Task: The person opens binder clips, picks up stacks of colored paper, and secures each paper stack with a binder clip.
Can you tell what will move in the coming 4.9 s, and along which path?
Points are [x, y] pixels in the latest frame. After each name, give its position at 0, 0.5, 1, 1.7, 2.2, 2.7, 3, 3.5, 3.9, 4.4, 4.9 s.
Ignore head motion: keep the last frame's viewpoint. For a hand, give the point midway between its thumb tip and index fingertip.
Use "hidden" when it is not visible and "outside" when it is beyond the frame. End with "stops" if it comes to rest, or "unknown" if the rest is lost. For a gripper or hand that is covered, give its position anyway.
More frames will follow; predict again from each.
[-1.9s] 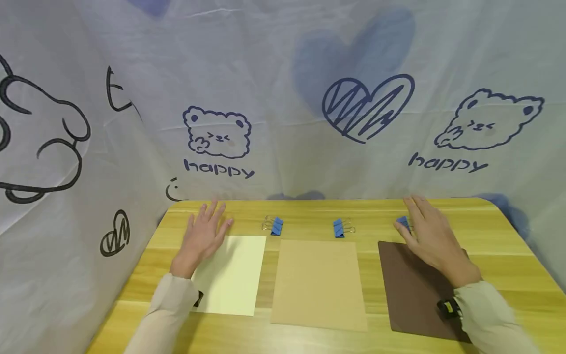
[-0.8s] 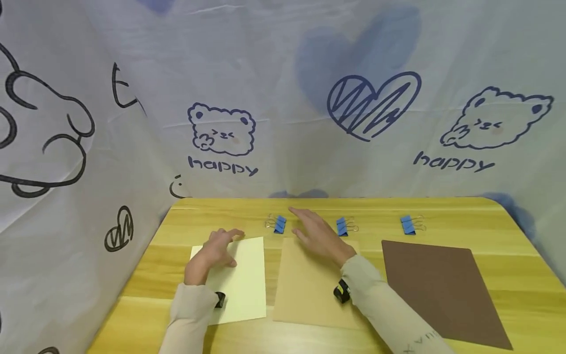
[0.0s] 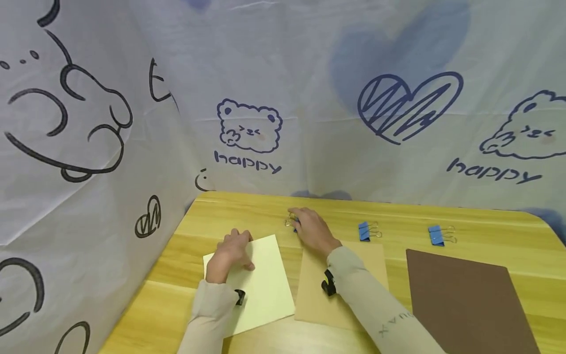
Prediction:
pale yellow paper stack: [251, 283] [250, 283] [248, 290] [243, 274] [253, 223] [261, 214] [261, 213] [261, 211] [263, 208] [278, 212] [291, 218]
blue binder clip: [295, 227] [293, 231] [304, 227] [388, 252] [426, 251] [420, 247] [418, 247] [427, 256] [420, 243] [415, 234] [409, 233]
left hand: [253, 251] [253, 251] [251, 258] [239, 244] [235, 212] [244, 213] [245, 215] [247, 217] [247, 214] [261, 215] [271, 218]
right hand: [288, 214] [286, 217] [297, 220] [376, 240] [419, 242] [418, 243] [414, 240] [421, 245] [418, 242] [415, 230] [409, 229]

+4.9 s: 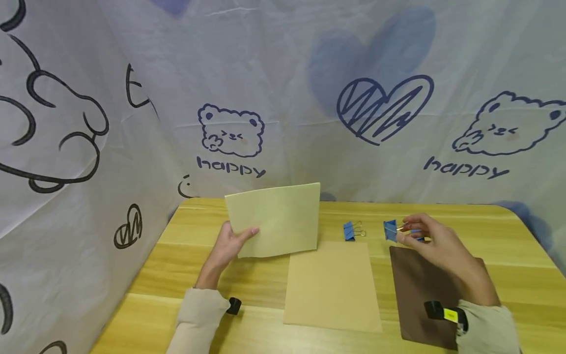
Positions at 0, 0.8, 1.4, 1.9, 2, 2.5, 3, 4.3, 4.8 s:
pale yellow paper stack: [276, 221] [283, 223] [287, 228] [294, 233] [296, 234] [303, 238] [306, 240] stops
blue binder clip: [391, 230] [378, 232] [369, 235] [365, 236] [363, 237] [360, 238] [359, 241] [354, 244] [352, 242]
left hand: [256, 222] [263, 225] [266, 225] [272, 227] [274, 228] [280, 230] [283, 232] stops
right hand: [391, 227] [377, 232] [369, 234] [365, 237] [364, 238] [361, 238] [359, 241] [353, 241] [353, 240]

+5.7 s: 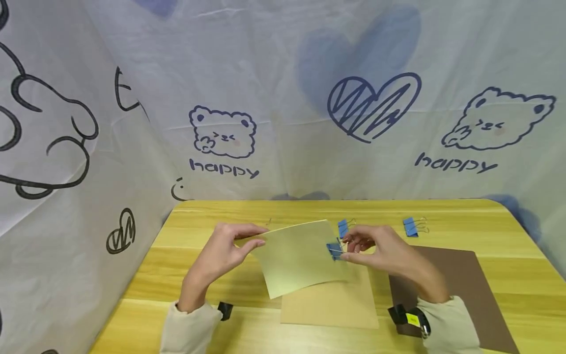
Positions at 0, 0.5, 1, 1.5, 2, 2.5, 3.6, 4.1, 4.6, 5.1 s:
pale yellow paper stack: [298, 258] [294, 263] [285, 259] [258, 246] [236, 246] [226, 251] [227, 257] stops
blue binder clip: [336, 250] [327, 251] [316, 237] [285, 214] [253, 212] [240, 219] [240, 226] stops
blue binder clip: [343, 228] [343, 228] [343, 228] [343, 228] [343, 228] [343, 229] [353, 229] [363, 227] [372, 237] [386, 242]
left hand: [267, 235] [276, 245] [265, 235] [239, 222] [215, 225] [208, 235] [208, 242] stops
right hand: [336, 247] [327, 247] [333, 229] [350, 222] [346, 218] [346, 218] [356, 218] [367, 219] [368, 222] [380, 224]

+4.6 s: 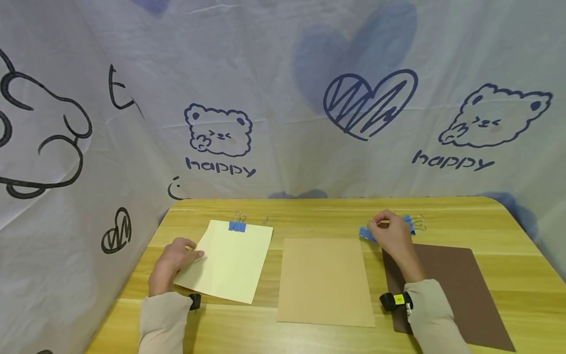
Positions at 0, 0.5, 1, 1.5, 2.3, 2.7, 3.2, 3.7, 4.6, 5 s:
blue binder clip: [368, 235] [382, 240] [400, 238] [406, 235] [411, 241] [414, 242] stops
left hand: [201, 245] [203, 245] [214, 239] [246, 228] [295, 233] [305, 241] [312, 244] [308, 251] stops
right hand: [365, 220] [377, 222] [391, 229] [396, 230] [402, 230] stops

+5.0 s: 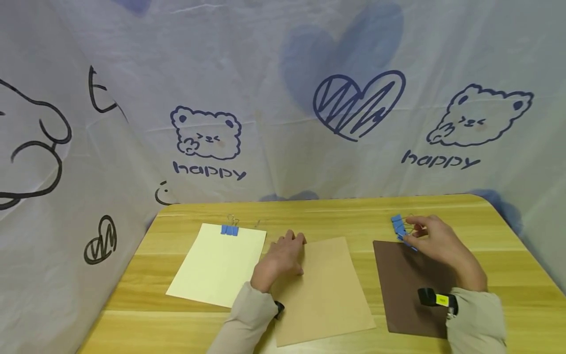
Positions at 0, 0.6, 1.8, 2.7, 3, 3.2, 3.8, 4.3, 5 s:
tan paper stack: [318, 288] [318, 293] [313, 221] [311, 213] [309, 216] [306, 221] [314, 216] stops
blue binder clip: [407, 241] [408, 242] [401, 235] [400, 233] [400, 233] [400, 234] [397, 234] [391, 226] [380, 224]
left hand: [303, 253] [294, 250] [285, 228] [289, 227] [290, 226] [290, 226] [288, 225] stops
right hand: [395, 228] [396, 229] [397, 229] [397, 228] [397, 230] [398, 230] [393, 230] [390, 221] [384, 222]

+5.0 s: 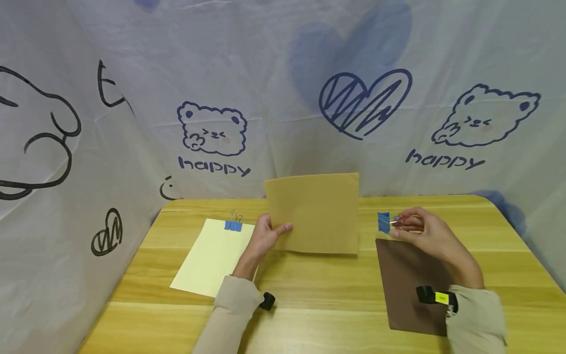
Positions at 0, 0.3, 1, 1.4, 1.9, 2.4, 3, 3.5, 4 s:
blue binder clip: [384, 222] [383, 225] [376, 222] [376, 219] [369, 217] [365, 217] stops
right hand: [387, 220] [384, 218] [381, 216] [381, 215] [375, 212] [370, 212] stops

